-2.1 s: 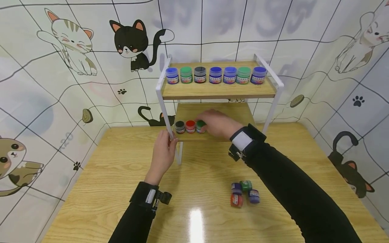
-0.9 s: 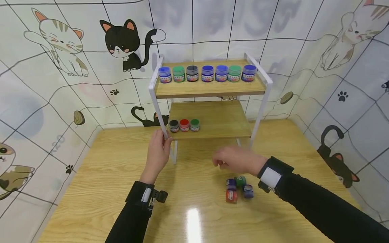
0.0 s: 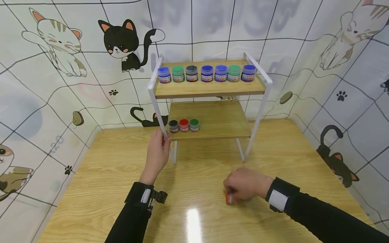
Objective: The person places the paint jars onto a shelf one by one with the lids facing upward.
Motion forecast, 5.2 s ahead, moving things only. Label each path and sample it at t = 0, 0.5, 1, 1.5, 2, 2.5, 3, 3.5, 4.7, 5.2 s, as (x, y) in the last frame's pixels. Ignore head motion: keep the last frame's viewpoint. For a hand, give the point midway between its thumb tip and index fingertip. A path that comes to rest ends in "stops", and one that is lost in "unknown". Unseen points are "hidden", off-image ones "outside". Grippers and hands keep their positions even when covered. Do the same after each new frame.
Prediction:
small orange-red paint jar: (230, 197) (230, 200) (229, 197) (225, 191) (223, 188) (223, 185) (221, 176) (218, 166) (214, 134) (209, 127)
right hand: (234, 198) (235, 201) (234, 199) (227, 193) (223, 190) (222, 188) (219, 179) (217, 167) (213, 134) (208, 126)

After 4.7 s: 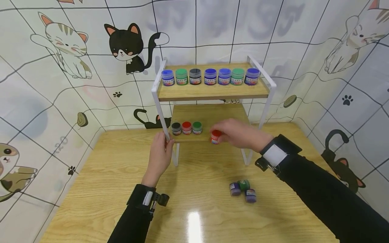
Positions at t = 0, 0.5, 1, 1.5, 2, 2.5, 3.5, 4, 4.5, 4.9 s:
small orange-red paint jar: (216, 136) (211, 129) (209, 128) stops
right hand: (216, 137) (211, 129) (208, 127) (207, 128) (209, 125) (217, 130) (230, 185) (233, 189) (236, 193) (230, 194)

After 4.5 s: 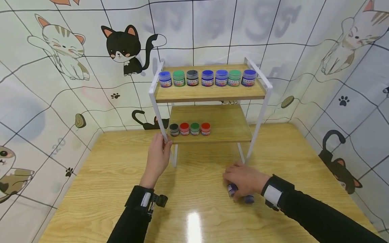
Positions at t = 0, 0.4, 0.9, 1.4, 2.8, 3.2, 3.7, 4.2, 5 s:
small purple paint jar: (232, 190) (227, 191) (221, 189) (217, 187) (219, 178) (220, 171) (220, 164) (221, 154) (220, 137)
right hand: (233, 194) (228, 195) (221, 193) (217, 189) (217, 177) (217, 170) (217, 162) (218, 152) (218, 135)

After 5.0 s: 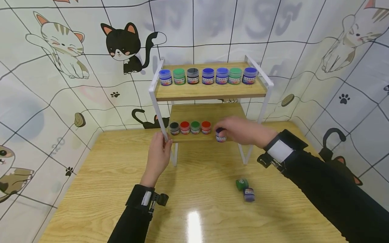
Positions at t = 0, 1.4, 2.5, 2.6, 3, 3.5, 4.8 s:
small purple paint jar: (221, 136) (217, 128) stops
right hand: (219, 133) (216, 127) (222, 131) (223, 135) (227, 162) (235, 178) (239, 183)

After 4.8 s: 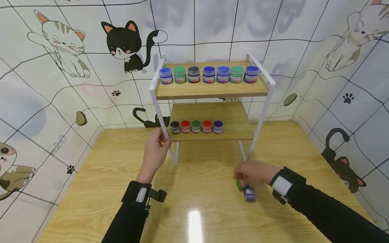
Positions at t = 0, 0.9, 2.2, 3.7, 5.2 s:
small green paint jar: (241, 184) (237, 178) (233, 174) (233, 157) (229, 129)
right hand: (240, 183) (238, 182) (233, 175) (233, 158) (231, 129)

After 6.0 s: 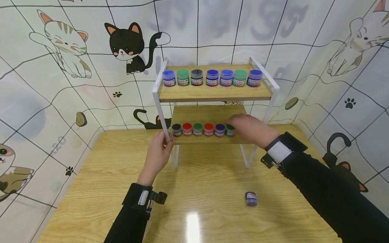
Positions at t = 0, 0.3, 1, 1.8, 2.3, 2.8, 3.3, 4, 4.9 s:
small dark blue paint jar: (251, 198) (251, 198) (251, 198) (251, 198) (251, 198) (253, 202) (245, 190) (245, 188) (244, 186)
right hand: (232, 131) (230, 129) (233, 138) (241, 183) (244, 185) (247, 196) (246, 192) (248, 191) (241, 189)

